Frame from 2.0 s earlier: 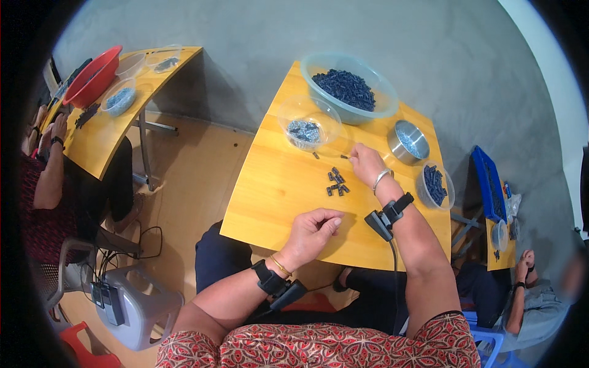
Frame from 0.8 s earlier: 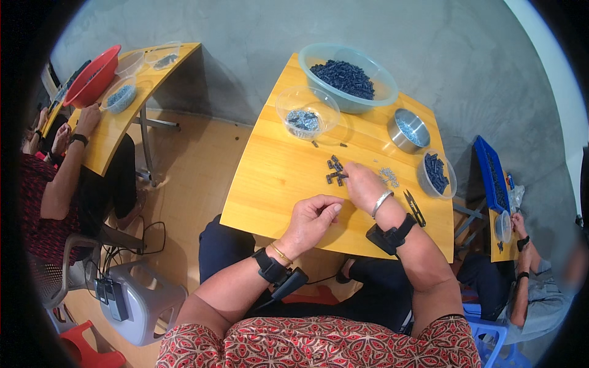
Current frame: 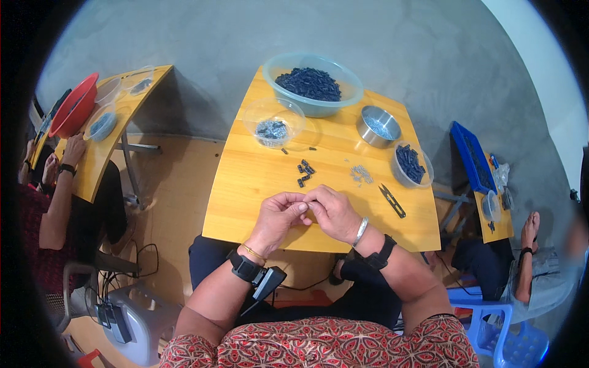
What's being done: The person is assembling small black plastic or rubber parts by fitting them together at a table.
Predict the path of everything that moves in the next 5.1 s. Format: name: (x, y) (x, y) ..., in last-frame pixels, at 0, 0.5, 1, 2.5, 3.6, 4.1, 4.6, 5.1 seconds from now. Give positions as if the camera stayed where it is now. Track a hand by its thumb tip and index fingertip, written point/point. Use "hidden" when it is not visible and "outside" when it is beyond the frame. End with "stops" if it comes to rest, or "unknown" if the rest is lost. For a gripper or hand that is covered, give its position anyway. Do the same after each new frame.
small black plug: hidden (339, 137) (339, 137) (339, 137) (339, 137) (330, 162) (321, 189) (306, 204)
right hand: (310, 206)/(308, 203) (356, 177)/(356, 174) (361, 190)/(361, 190) (327, 208)/(325, 207) (350, 164)/(347, 162) (336, 141)/(336, 138) (328, 187)/(325, 183) (317, 207)/(318, 203)

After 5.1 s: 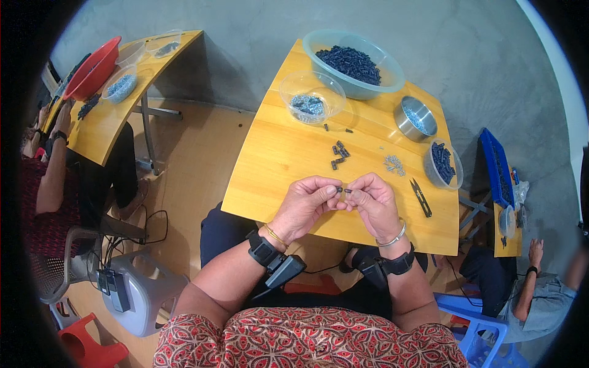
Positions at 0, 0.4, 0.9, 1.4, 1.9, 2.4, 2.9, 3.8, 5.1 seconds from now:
black cylindrical sleeve: (339, 190) (341, 191) (340, 190) (346, 195) (351, 204) (354, 211) hidden hidden (355, 197)
left hand: (330, 190)/(338, 185) (333, 192)/(340, 187) (334, 192)/(340, 189) (339, 197)/(344, 191) (350, 213)/(353, 209) (348, 215)/(349, 212) (340, 217)/(341, 219) (342, 214)/(341, 218) (346, 202)/(351, 202)
right hand: (352, 193)/(353, 190) (350, 196)/(351, 193) (346, 192)/(344, 189) (349, 203)/(350, 201) (357, 212)/(358, 212) (369, 190)/(365, 186) (351, 191)/(346, 193) (352, 184)/(349, 184) (362, 202)/(363, 193)

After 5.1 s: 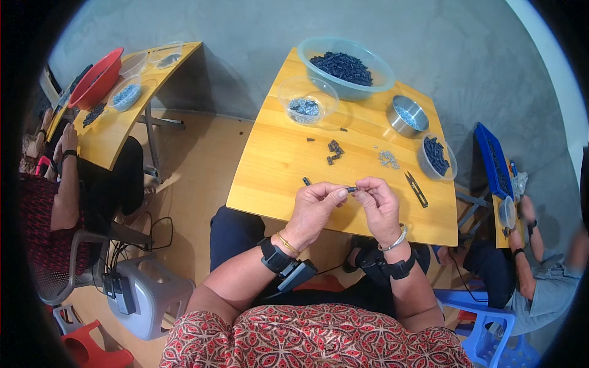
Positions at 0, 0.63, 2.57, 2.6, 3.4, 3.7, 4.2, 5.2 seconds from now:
black cylindrical sleeve: (306, 181) (306, 181) (347, 197) (347, 196) (337, 184) (336, 180) (333, 177) (338, 183)
left hand: (342, 194)/(346, 195) (361, 233)/(359, 236) (339, 193)/(341, 198) (338, 192)/(341, 197) (329, 190)/(337, 187) (329, 185)/(338, 183) (324, 181)/(333, 178) (336, 192)/(338, 182)
right hand: (358, 195)/(358, 186) (424, 150)/(426, 146) (340, 205)/(343, 201) (341, 207)/(343, 202) (372, 150)/(373, 148) (376, 146)/(378, 144) (375, 148)/(375, 146) (353, 182)/(352, 179)

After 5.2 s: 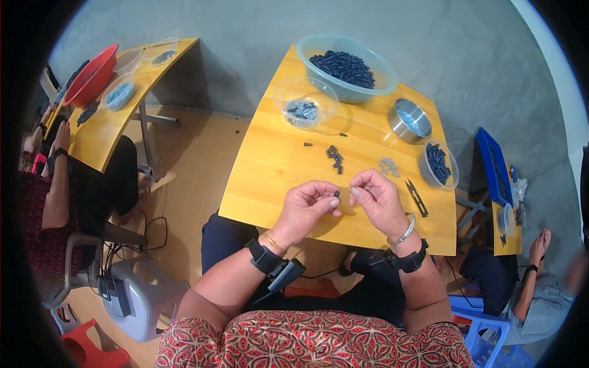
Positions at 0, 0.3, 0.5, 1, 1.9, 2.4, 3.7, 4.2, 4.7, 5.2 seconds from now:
black cylindrical sleeve: (337, 194) (339, 194) (340, 195) (341, 202) (338, 197) (338, 194) (339, 202) (365, 277) (369, 288) (366, 291)
small black plug: hidden hidden hidden hidden hidden hidden (361, 196) (382, 285) (378, 291) (370, 292)
left hand: (333, 202)/(336, 191) (335, 201)/(339, 194) (335, 200)/(341, 196) (337, 206)/(342, 203) (333, 201)/(339, 199) (332, 198)/(339, 196) (331, 203)/(341, 202) (355, 279)/(368, 275) (357, 286)/(371, 282) (359, 287)/(365, 290)
right hand: (352, 192)/(351, 189) (348, 196)/(349, 192) (349, 196)/(350, 193) (352, 203)/(349, 202) (349, 203)/(346, 199) (361, 165)/(361, 165) (365, 195)/(363, 194) (391, 285)/(389, 281) (384, 294)/(385, 291) (370, 294)/(374, 297)

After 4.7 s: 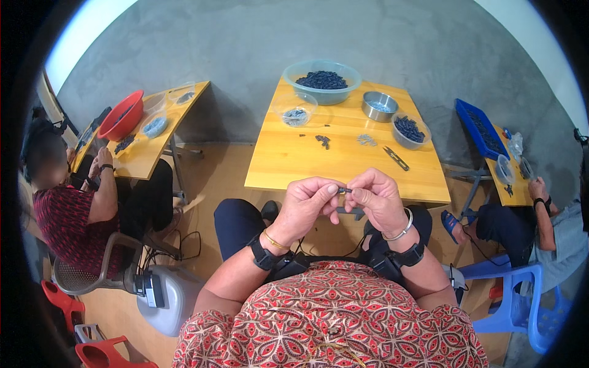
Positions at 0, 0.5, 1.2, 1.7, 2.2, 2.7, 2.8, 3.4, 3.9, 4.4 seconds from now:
black cylindrical sleeve: (341, 190) (343, 196) (337, 192) (334, 185) (332, 175) (335, 178) (335, 178) (335, 178) (335, 177) (331, 162)
left hand: (331, 188)/(343, 188) (335, 192)/(343, 198) (328, 188)/(336, 192) (327, 182)/(334, 185) (332, 179)/(334, 178) (332, 182)/(333, 180) (332, 182)/(333, 179) (328, 184)/(327, 185) (332, 181)/(329, 181) (332, 165)/(334, 172)
right hand: (353, 192)/(355, 191) (348, 200)/(350, 200) (347, 199)/(347, 195) (343, 190)/(344, 189) (339, 180)/(339, 179) (344, 170)/(343, 168) (341, 159)/(339, 158) (333, 165)/(332, 166) (340, 154)/(338, 153) (343, 172)/(344, 165)

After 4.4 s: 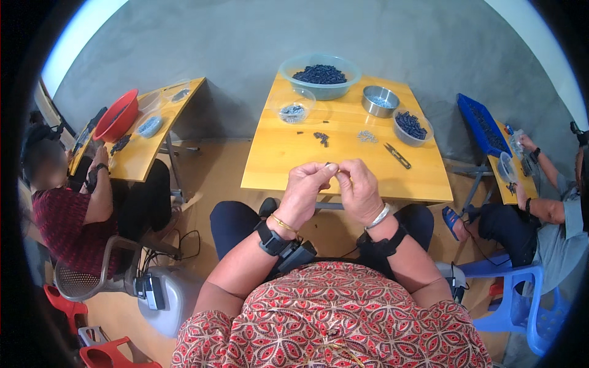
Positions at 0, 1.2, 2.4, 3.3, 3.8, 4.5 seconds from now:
black cylindrical sleeve: (329, 165) (345, 182) hidden hidden hidden hidden
black cylindrical sleeve: hidden hidden hidden hidden (301, 165) (315, 167)
left hand: (330, 168)/(333, 175) (326, 195)/(326, 193) (299, 174)/(301, 176) (300, 175)/(303, 176) (297, 171)/(307, 174) (310, 171)/(315, 167)
right hand: (342, 175)/(343, 168) (349, 187)/(349, 181) (320, 134)/(319, 132) (317, 143)/(318, 141) (307, 169)/(306, 165) (340, 164)/(341, 160)

